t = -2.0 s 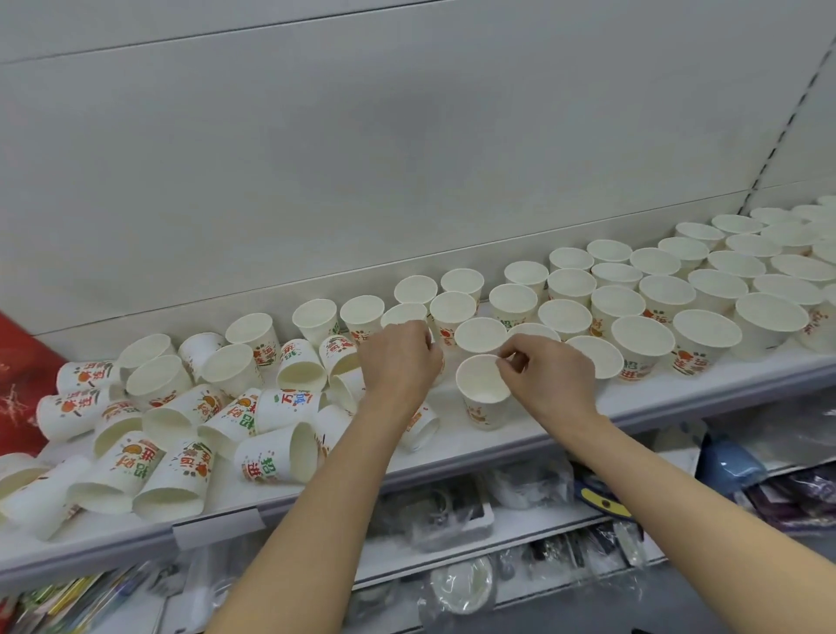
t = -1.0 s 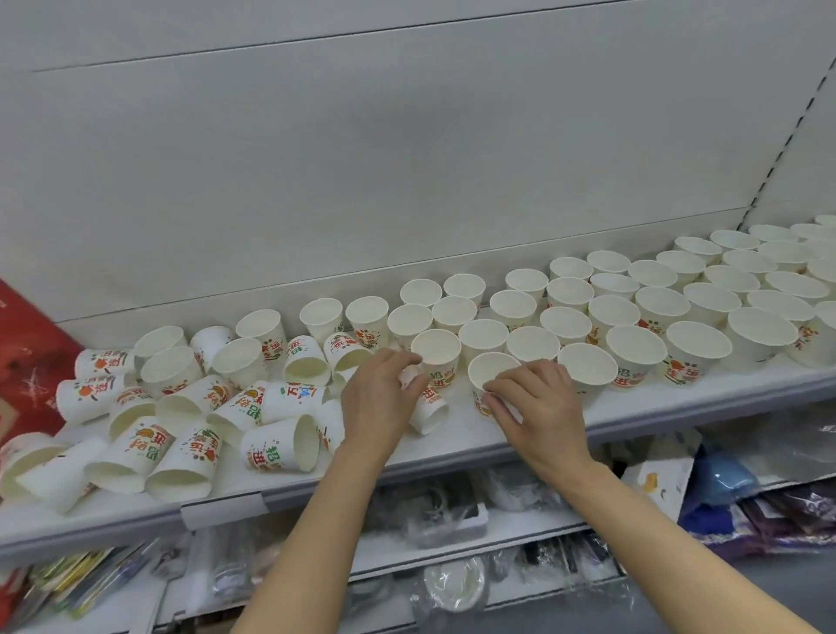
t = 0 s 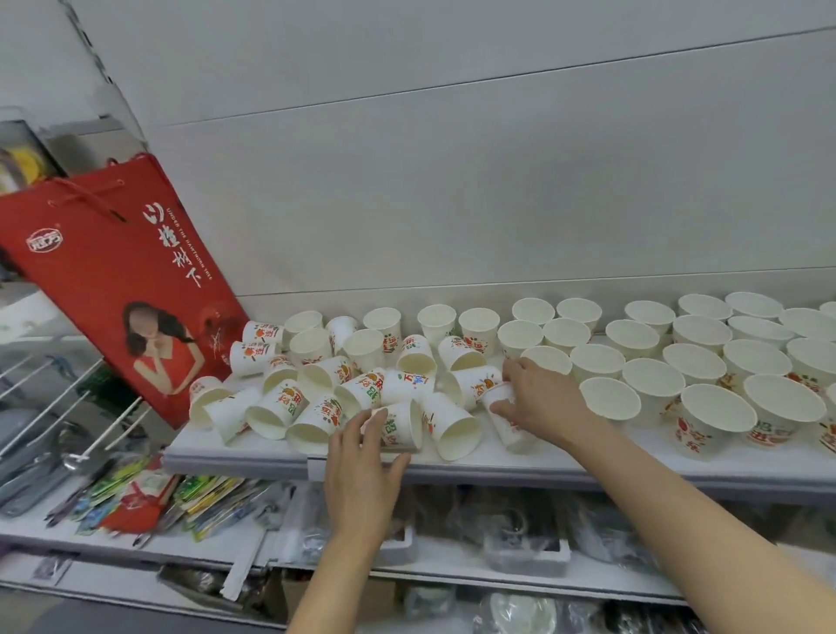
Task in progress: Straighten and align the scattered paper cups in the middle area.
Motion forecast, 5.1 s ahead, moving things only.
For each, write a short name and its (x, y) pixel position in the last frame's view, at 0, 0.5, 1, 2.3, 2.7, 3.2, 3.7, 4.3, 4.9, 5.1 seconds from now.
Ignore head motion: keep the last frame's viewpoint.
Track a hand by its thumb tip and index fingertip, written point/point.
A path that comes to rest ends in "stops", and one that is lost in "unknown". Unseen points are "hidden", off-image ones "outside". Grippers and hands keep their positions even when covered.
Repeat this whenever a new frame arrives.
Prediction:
white printed paper cup: (507, 416) (529, 411) (529, 416) (529, 416) (529, 416) (529, 416) (530, 410) (566, 430) (567, 420) (569, 421)
white printed paper cup: (398, 425) (393, 420) (385, 413) (393, 419) (393, 419) (393, 419) (390, 412) (449, 400) (464, 385) (468, 388)
white printed paper cup: (451, 426) (451, 426) (439, 424) (489, 408) stops
white printed paper cup: (473, 386) (473, 386) (473, 386) (476, 370) (469, 377) (479, 363) (544, 371) stops
white printed paper cup: (460, 353) (460, 353) (460, 353) (447, 352) (450, 353) (442, 350) (483, 352) stops
left hand: (407, 456)/(382, 413) (395, 438)/(396, 426) (387, 430)/(380, 420) (429, 341)/(432, 341) (432, 341)/(435, 341) (424, 337)/(424, 331) (398, 437)/(393, 404) (462, 411)/(458, 394) (482, 417)/(469, 387) (415, 414)/(410, 397)
right hand: (489, 394)/(503, 371) (528, 440)/(529, 426) (423, 459)/(454, 402) (479, 352)/(481, 352) (461, 377)/(484, 362) (500, 340)/(499, 340) (522, 406)/(530, 392) (569, 452)/(574, 442) (571, 435)/(570, 415) (540, 418)/(538, 406)

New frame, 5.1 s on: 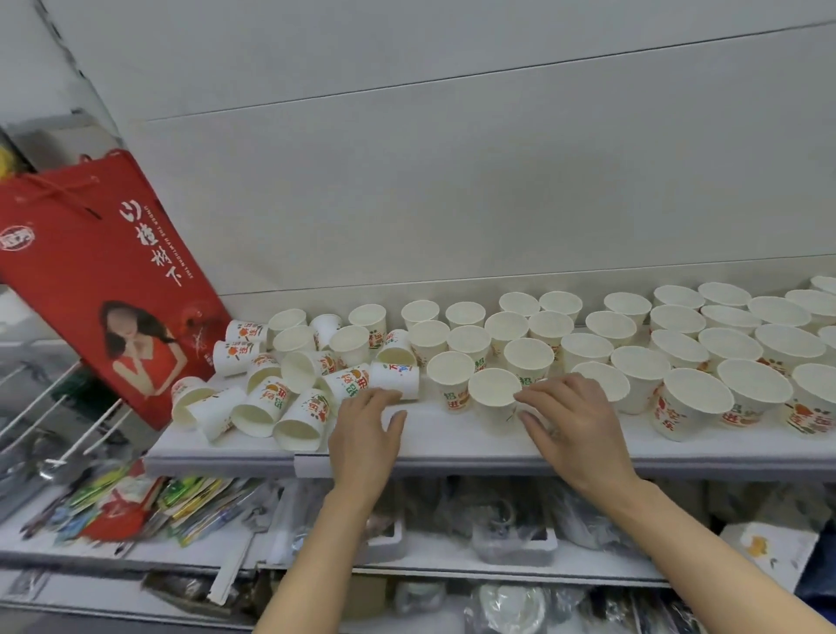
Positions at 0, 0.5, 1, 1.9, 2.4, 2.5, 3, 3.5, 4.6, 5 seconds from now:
white printed paper cup: (395, 379) (395, 379) (388, 383) (413, 377) (390, 347) stops
white printed paper cup: (396, 348) (396, 348) (384, 340) (406, 353) (347, 341) stops
white printed paper cup: (344, 383) (344, 383) (344, 383) (344, 383) (344, 383) (331, 400) (336, 370) (350, 369) stops
white printed paper cup: (304, 421) (304, 421) (304, 421) (304, 421) (291, 422) (297, 433) (281, 393) (298, 395) (424, 411) (423, 406)
left hand: (402, 408)/(397, 391) (377, 371)/(370, 350) (386, 359)/(388, 362) (391, 331)/(386, 323) (307, 421)/(315, 394) (297, 447)/(312, 416) (276, 369)/(280, 373) (302, 372)/(311, 372) (307, 347)/(310, 353) (309, 353)/(311, 358)
right hand: (524, 407)/(522, 395) (409, 405)/(405, 384) (377, 394)/(397, 373) (406, 385)/(404, 374) (372, 425)/(337, 370) (369, 427)/(334, 374) (321, 381)/(355, 361) (299, 401)/(311, 372) (428, 434)/(431, 420) (421, 429)/(428, 406)

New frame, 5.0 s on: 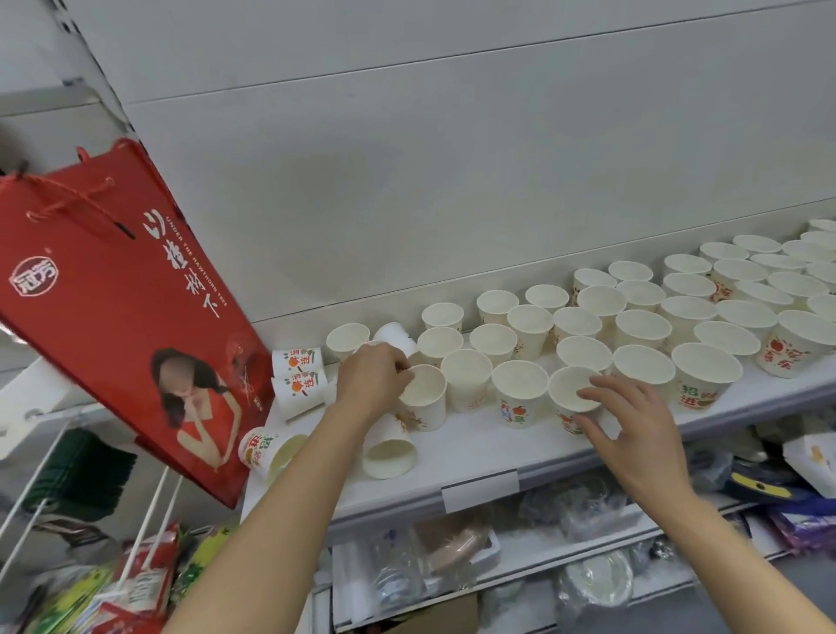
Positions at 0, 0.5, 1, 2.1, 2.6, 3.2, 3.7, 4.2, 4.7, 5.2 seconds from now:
white printed paper cup: (387, 447) (397, 444) (416, 446) (503, 405) stops
white printed paper cup: (311, 461) (311, 461) hidden (431, 441) (445, 431) (451, 435) stops
white printed paper cup: (268, 452) (268, 452) (268, 452) (268, 452) (297, 448) (308, 443) (312, 451) stops
white printed paper cup: (349, 401) (349, 401) (349, 401) (349, 401) (349, 401) (354, 407) (375, 422) (367, 429) stops
left hand: (408, 368)/(407, 373) (399, 431)/(394, 418) (380, 419)/(380, 433) (447, 464)/(442, 454) (314, 457)/(292, 432) (280, 424)/(286, 431) (300, 373)/(283, 406) (288, 398)/(292, 401) (295, 355)/(285, 363) (295, 359)/(277, 362)
right hand: (577, 421)/(583, 395) (506, 397)/(513, 381) (439, 465)/(438, 460) (495, 426)/(488, 404) (467, 438)/(467, 431) (395, 402)/(373, 395) (375, 382)/(375, 387) (383, 363)/(381, 363) (384, 375)/(388, 374) (380, 380)/(383, 379)

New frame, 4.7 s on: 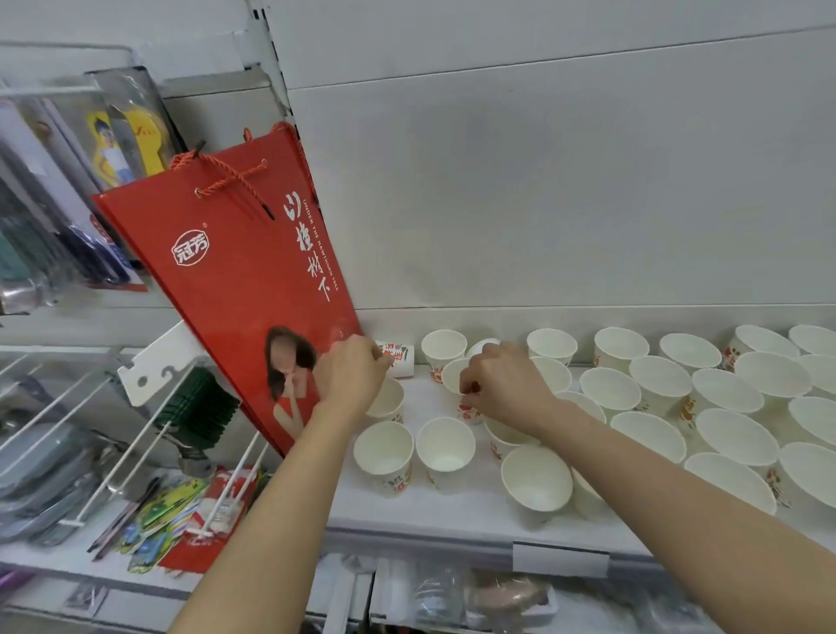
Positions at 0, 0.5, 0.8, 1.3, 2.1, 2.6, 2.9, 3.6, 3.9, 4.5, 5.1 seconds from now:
white printed paper cup: (395, 358) (401, 359) (398, 359) (409, 376) (411, 374) (400, 354) (399, 354) (394, 355) (388, 349) stops
white printed paper cup: (483, 349) (483, 349) (491, 362) (493, 371) (504, 368) (506, 366) (507, 365) (510, 363) (507, 363) (497, 356) (480, 350)
left hand: (389, 353)/(378, 358) (387, 355)/(370, 352) (383, 353)/(384, 352) (417, 352)/(417, 348) (424, 363)/(411, 360) (385, 355)/(393, 351) (380, 353)/(394, 348) (395, 340)/(398, 335) (444, 356)/(448, 352) (444, 367)/(434, 371) (384, 398)/(378, 404)
right hand: (474, 396)/(478, 397) (468, 402)/(472, 401) (509, 337)/(503, 335) (487, 359)/(492, 349) (484, 341)/(482, 344) (440, 360)/(445, 359) (447, 359)/(446, 358) (521, 350)/(520, 347) (516, 356)/(517, 353) (503, 364)/(503, 367) (485, 366)/(486, 361)

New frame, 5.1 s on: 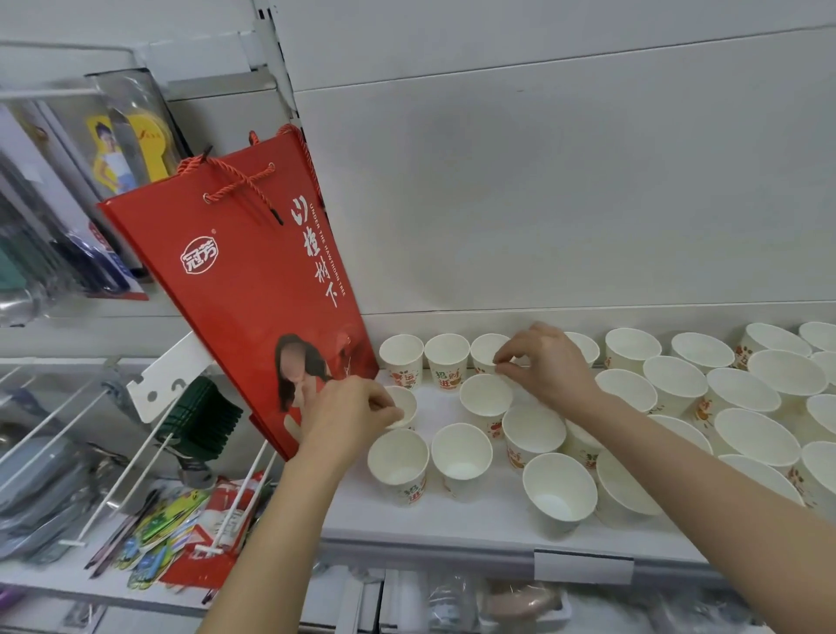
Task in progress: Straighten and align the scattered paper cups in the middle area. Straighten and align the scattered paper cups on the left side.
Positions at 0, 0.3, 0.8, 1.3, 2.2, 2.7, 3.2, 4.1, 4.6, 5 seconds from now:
white printed paper cup: (533, 434) (533, 434) (533, 434) (533, 434) (533, 434) (533, 434) (533, 434) (514, 412) (502, 399) (502, 399)
white printed paper cup: (649, 478) (649, 478) (649, 478) (649, 478) (649, 478) (649, 478) (649, 478) (649, 478) (646, 503) (630, 502)
white printed paper cup: (559, 493) (559, 493) (559, 493) (559, 493) (559, 493) (559, 493) (559, 493) (555, 487) (557, 483) (532, 497)
white printed paper cup: (400, 464) (400, 464) (400, 464) (400, 464) (381, 443) (379, 437) (383, 432) (391, 436) stops
white printed paper cup: (461, 459) (461, 459) (461, 459) (461, 459) (454, 456) (427, 445) (431, 443) (441, 445) stops
white printed paper cup: (398, 408) (393, 401) (393, 399) (395, 391) (389, 387) stops
white printed paper cup: (486, 403) (480, 401) (443, 393) stops
left hand: (396, 405)/(390, 411) (397, 419)/(395, 416) (369, 400)/(391, 396) (378, 392)/(386, 391) (375, 458)/(377, 453) (397, 442)/(387, 434) (381, 439)/(378, 435) (494, 420)/(502, 423) (562, 522)/(553, 483) (532, 508)/(532, 502)
right hand: (497, 370)/(498, 364) (488, 414)/(485, 408) (447, 402)/(445, 402) (454, 401)/(451, 399) (475, 471)/(472, 465) (420, 473)/(435, 446) (434, 462)/(441, 453) (572, 521)/(577, 505) (647, 484)/(663, 473) (642, 517)/(653, 510)

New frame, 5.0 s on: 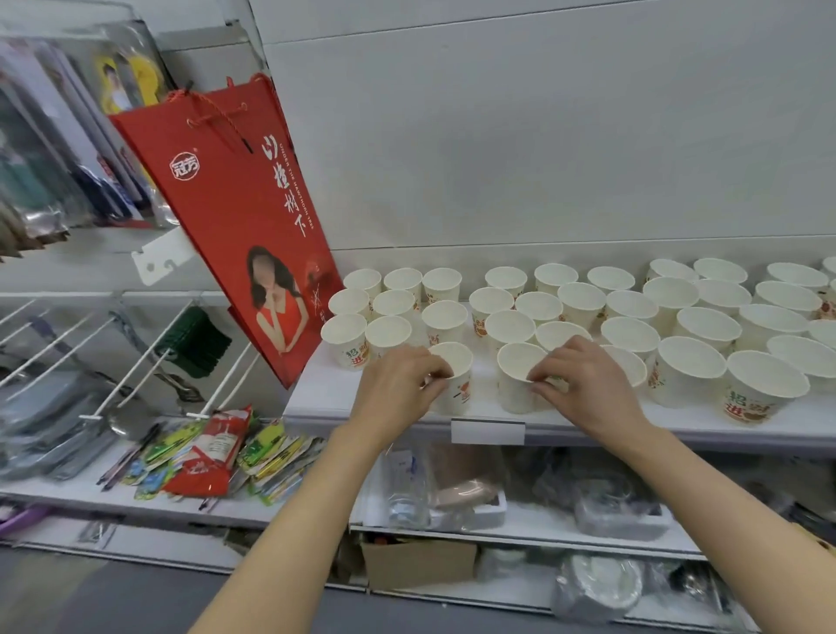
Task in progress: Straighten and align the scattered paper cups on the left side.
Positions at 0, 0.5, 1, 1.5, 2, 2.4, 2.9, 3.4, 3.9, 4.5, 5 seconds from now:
white printed paper cup: (520, 375) (455, 357) (453, 354) (437, 350) (447, 355) (455, 359) stops
white printed paper cup: (449, 376) (324, 366) (314, 370) stops
white printed paper cup: (349, 305) (349, 305) (325, 301) (325, 295) (335, 306) (345, 305) (356, 305) (355, 308) (355, 308) (358, 307) (353, 301)
left hand: (445, 379)/(446, 376) (312, 373)/(315, 370) (322, 318)/(321, 307) (363, 329)/(359, 328) (331, 293)/(336, 294) (350, 298)/(348, 297) (342, 309)/(347, 312) (345, 276)/(353, 270) (358, 275)/(355, 274) (335, 304)/(351, 305) (352, 314)/(349, 311)
right hand: (532, 391)/(537, 382) (473, 361)/(473, 363) (471, 356)/(469, 353) (405, 356)/(414, 336) (394, 322)/(396, 318) (410, 307)/(394, 304) (414, 306)/(402, 313) (413, 297)/(400, 296) (411, 283)/(403, 285) (411, 312)/(406, 312) (414, 309)/(409, 304)

